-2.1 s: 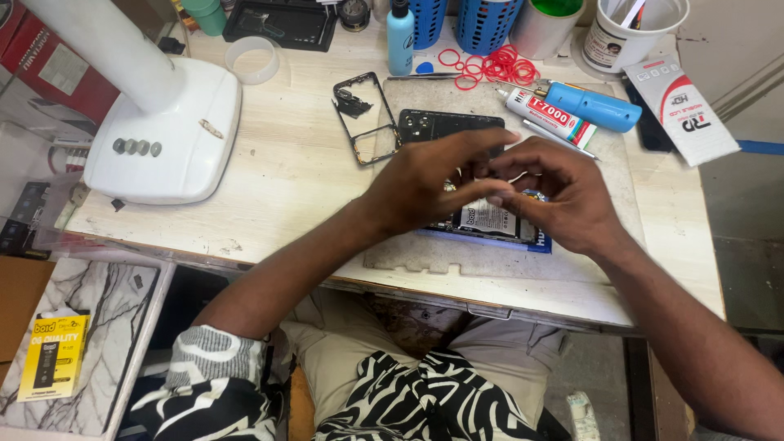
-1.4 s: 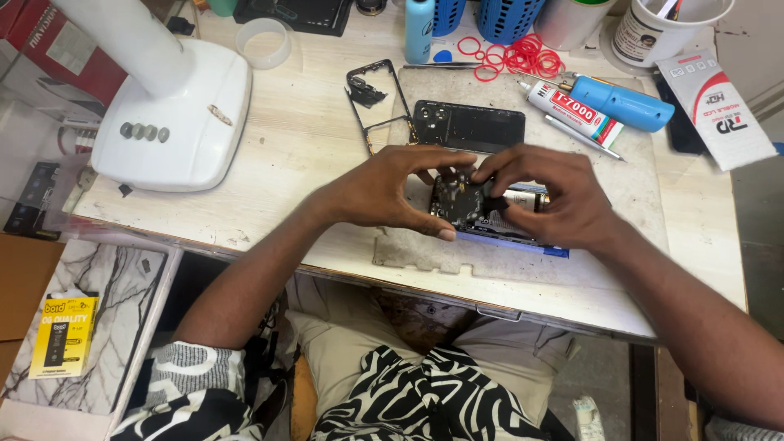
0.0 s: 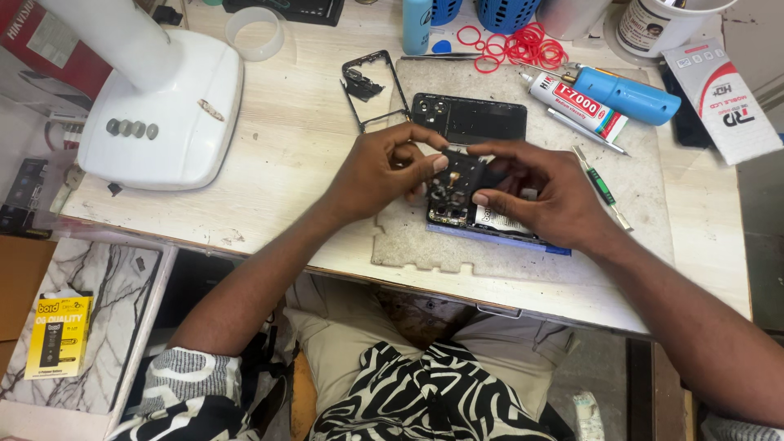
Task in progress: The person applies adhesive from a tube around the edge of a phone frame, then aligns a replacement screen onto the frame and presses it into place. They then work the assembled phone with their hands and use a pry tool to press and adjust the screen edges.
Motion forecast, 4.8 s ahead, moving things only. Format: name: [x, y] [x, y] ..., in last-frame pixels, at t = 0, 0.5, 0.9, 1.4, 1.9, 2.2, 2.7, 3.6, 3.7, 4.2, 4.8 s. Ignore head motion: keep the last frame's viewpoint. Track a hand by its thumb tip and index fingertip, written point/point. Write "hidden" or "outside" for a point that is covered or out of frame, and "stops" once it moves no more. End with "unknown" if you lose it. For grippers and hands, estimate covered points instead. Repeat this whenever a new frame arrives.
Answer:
black motherboard cover plate: [454, 183] [452, 200] [454, 203] [465, 204] [457, 199] stops
left hand: [442, 166]/[442, 150] [444, 188]/[434, 172] [447, 210]/[453, 188] [448, 222]/[458, 200] [461, 220]/[451, 200] [459, 137]/[458, 134] [434, 114]/[427, 108] stops
right hand: [480, 202]/[473, 156] [488, 202]/[477, 185] [489, 206]/[476, 193] [493, 225]/[482, 205] [580, 145]/[584, 131] [566, 139]/[580, 122] [550, 137]/[565, 131] [548, 138]/[564, 130] [548, 139]/[564, 130] [551, 137]/[565, 126] [570, 146]/[563, 127]

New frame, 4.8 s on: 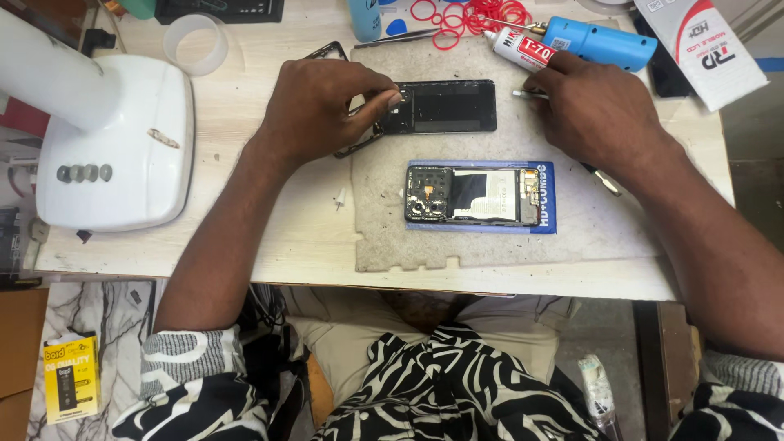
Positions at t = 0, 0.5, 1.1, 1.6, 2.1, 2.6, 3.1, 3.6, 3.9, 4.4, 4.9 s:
silver precision screwdriver: [546, 100] [545, 101] [549, 101] [552, 106] [490, 44] [491, 58] [486, 70] [494, 71] [488, 76] [490, 118] [478, 124]
left hand: [395, 98]/[387, 93] [395, 97]/[387, 90] [392, 103]/[386, 98] [394, 109]/[389, 104] [395, 114]/[389, 105] [395, 116]/[389, 106] [394, 118]/[390, 109] [399, 123]/[395, 115] [407, 132]/[403, 126] [427, 200]/[420, 189] [428, 208]/[423, 190]
right hand: [546, 107]/[536, 87] [545, 108]/[543, 90] [548, 114]/[543, 97] [552, 123]/[564, 108] [482, 47]/[473, 46] [484, 61]/[478, 62] [479, 80]/[475, 77] [490, 77]/[485, 74] [486, 81]/[482, 77] [495, 124]/[489, 130] [485, 127]/[475, 132]

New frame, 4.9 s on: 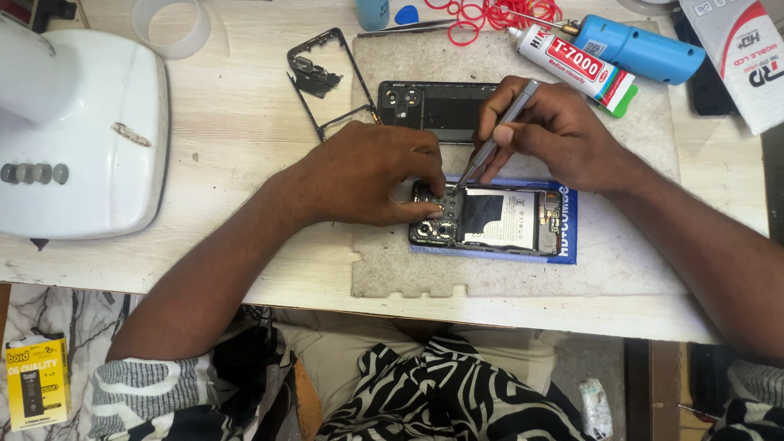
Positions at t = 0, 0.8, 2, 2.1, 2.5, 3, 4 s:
silver precision screwdriver: [497, 132] [518, 84] [546, 101] [545, 102] [562, 114] stops
hollow black phone frame: [333, 87] [333, 87] [333, 87] [333, 87] [336, 99] [434, 115] [343, 101]
small black speaker module: [315, 77] [315, 77] [319, 79] [317, 77] [316, 42] [377, 60] [351, 25]
left hand: [432, 216]/[427, 197] [446, 147]/[441, 135] [330, 70]/[339, 47] [331, 76]/[336, 53] [330, 25]/[326, 23] [381, 51]/[375, 41] [335, 8]/outside
right hand: [499, 131]/[487, 135] [523, 78]/[509, 78] [531, 104]/[542, 72] [531, 103]/[541, 71] [539, 77]/[553, 51] [463, 154]/[460, 100] [359, 143]/[385, 78]

